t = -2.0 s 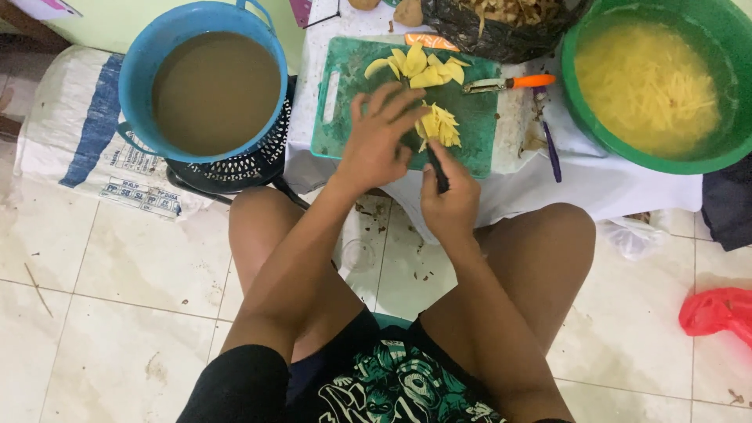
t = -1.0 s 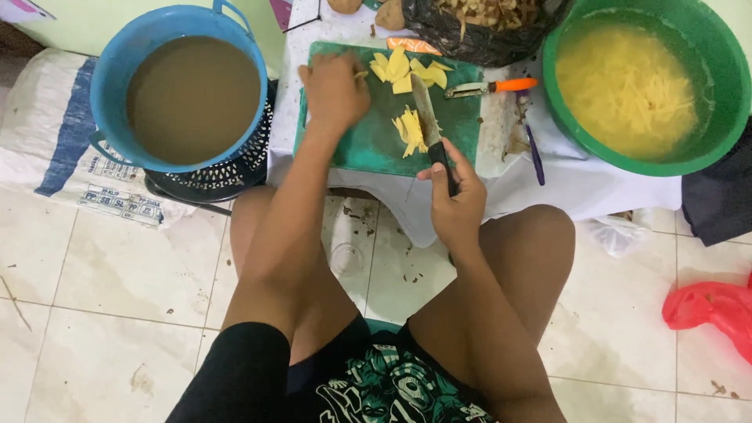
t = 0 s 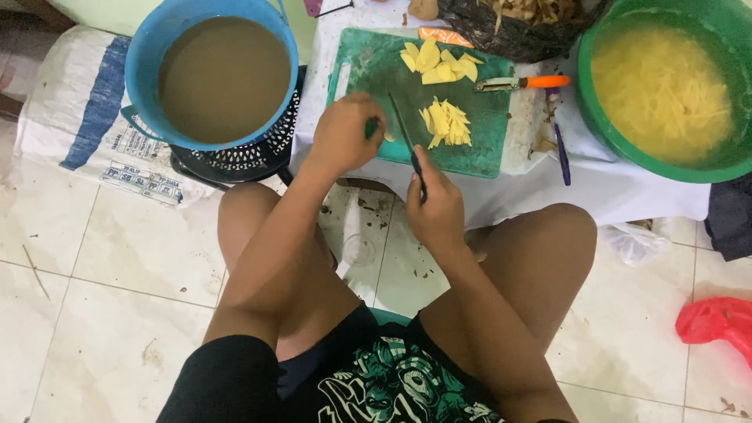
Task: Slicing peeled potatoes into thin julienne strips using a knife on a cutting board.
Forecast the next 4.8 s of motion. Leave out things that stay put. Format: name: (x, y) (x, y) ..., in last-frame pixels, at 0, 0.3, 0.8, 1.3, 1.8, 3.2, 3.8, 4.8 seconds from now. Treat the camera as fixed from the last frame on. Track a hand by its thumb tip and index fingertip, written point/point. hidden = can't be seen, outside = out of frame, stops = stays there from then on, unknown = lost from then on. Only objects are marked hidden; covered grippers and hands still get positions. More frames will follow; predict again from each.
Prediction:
black-handled kitchen knife: (408, 143) (396, 145) (390, 136) (404, 139) (396, 146) (391, 142) stops
right hand: (420, 174)/(419, 144) (410, 181)/(404, 155) (404, 171)/(400, 141) (416, 172)/(412, 142) (407, 181)/(401, 152) stops

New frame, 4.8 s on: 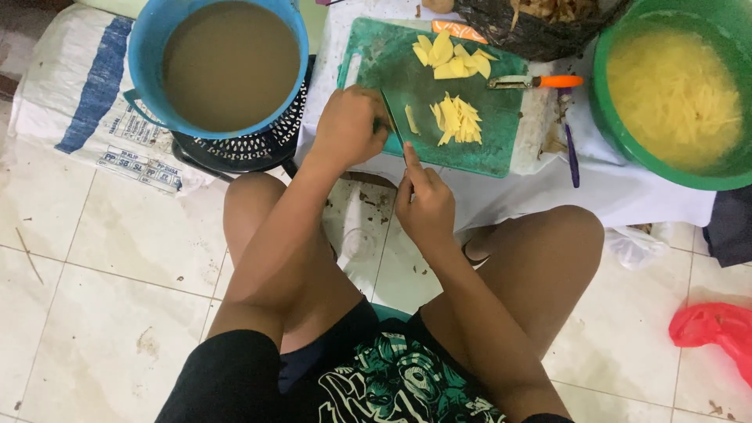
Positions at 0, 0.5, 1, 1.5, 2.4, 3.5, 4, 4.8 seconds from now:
black-handled kitchen knife: (398, 137) (398, 135) (389, 144) (439, 135) (499, 117) (421, 144) (413, 137) (410, 140)
yellow potato slice: hidden hidden hidden (420, 53) (441, 47) (398, 113) (399, 121) (401, 126)
left hand: (382, 127)/(385, 125) (384, 128)/(388, 127) (359, 112)/(366, 113) (386, 112)/(390, 96) (441, 51)/(437, 40) (392, 112)/(393, 107) (388, 128)/(392, 121) (397, 131)/(398, 131)
right hand: (411, 175)/(408, 146) (408, 169)/(407, 139) (403, 176)/(401, 148) (447, 164)/(448, 135) (500, 154)/(511, 124) (435, 173)/(431, 146) (423, 174)/(421, 143) (420, 179)/(417, 148)

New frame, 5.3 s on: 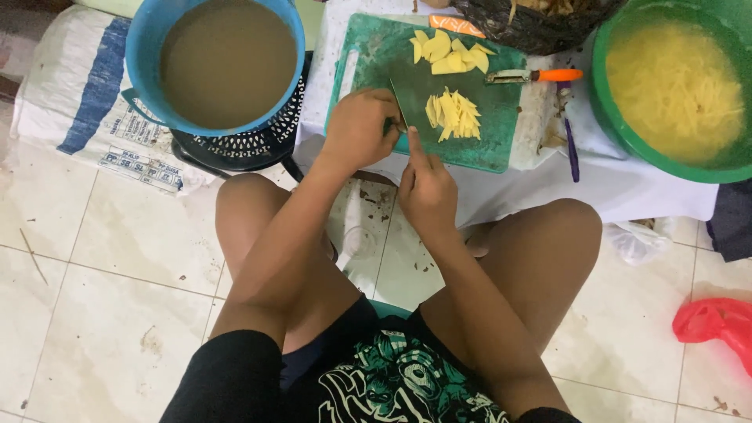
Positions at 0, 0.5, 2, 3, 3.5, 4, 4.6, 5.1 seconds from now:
black-handled kitchen knife: (407, 127) (408, 136) (405, 136) (402, 132) (401, 131) (409, 153) (406, 146) (402, 143)
right hand: (416, 163)/(414, 130) (418, 176)/(414, 144) (414, 173)/(412, 141) (410, 170)/(411, 138) (407, 169)/(409, 136) (418, 197)/(418, 164) (415, 190)/(416, 157) (410, 186)/(412, 153)

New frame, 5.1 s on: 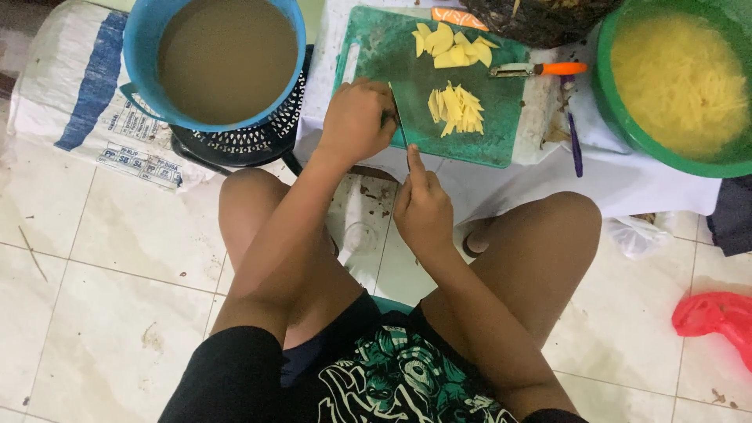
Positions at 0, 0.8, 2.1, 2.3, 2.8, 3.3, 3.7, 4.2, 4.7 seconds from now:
black-handled kitchen knife: (404, 137) (428, 122) (443, 135) (447, 129) (449, 126) (474, 121) (479, 119) (465, 125) (418, 138)
yellow potato slice: (418, 43) (418, 43) (418, 43) (418, 43) (418, 43) (418, 43) (419, 44) (398, 59) (396, 109)
left hand: (391, 120)/(391, 117) (402, 124)/(409, 114) (395, 110)/(403, 90) (411, 117)/(427, 106) (437, 128)/(452, 122) (409, 54)/(418, 37) (427, 50)/(420, 36) (386, 57)/(398, 35) (386, 106)/(390, 89)
right hand: (413, 181)/(414, 148) (437, 162)/(439, 133) (454, 169)/(454, 140) (460, 166)/(451, 141) (459, 160)/(449, 137) (474, 156)/(486, 128) (481, 155)/(492, 128) (468, 159)/(475, 131) (428, 170)/(429, 138)

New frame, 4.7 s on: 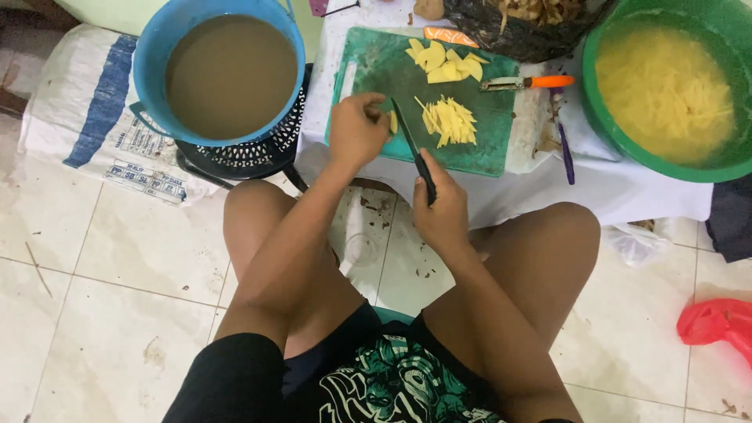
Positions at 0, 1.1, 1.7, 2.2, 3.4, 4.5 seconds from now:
left hand: (383, 119)/(386, 104) (391, 129)/(389, 132) (389, 133)/(390, 131) (391, 131)/(390, 131) (389, 131)/(389, 131) (389, 130)/(385, 134)
right hand: (424, 179)/(424, 149) (418, 179)/(415, 148) (414, 181)/(410, 149) (413, 179)/(410, 147) (413, 188)/(410, 154) (414, 191)/(411, 157)

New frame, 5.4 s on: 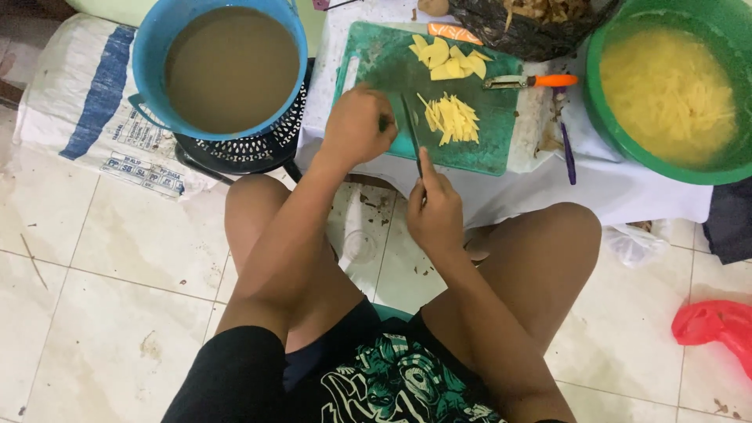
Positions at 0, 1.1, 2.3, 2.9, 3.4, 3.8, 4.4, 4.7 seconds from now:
black-handled kitchen knife: (415, 143) (403, 144) (433, 141) (437, 145) (493, 121) (493, 121) (438, 141) (419, 143)
half-round yellow potato slice: (444, 72) (444, 72) (444, 72) (444, 72) (444, 72) (449, 68) (382, 121) (386, 122)
left hand: (390, 126)/(388, 127) (384, 125)/(385, 124) (396, 126)/(416, 112) (422, 108)/(432, 105) (438, 79)/(438, 61) (419, 65)/(427, 69) (373, 105)/(374, 93) (381, 104)/(380, 99)
right hand: (425, 183)/(424, 150) (413, 185)/(411, 151) (444, 177)/(433, 149) (441, 175)/(440, 145) (491, 156)/(505, 127) (492, 154)/(504, 127) (444, 172)/(448, 141) (424, 175)/(429, 145)

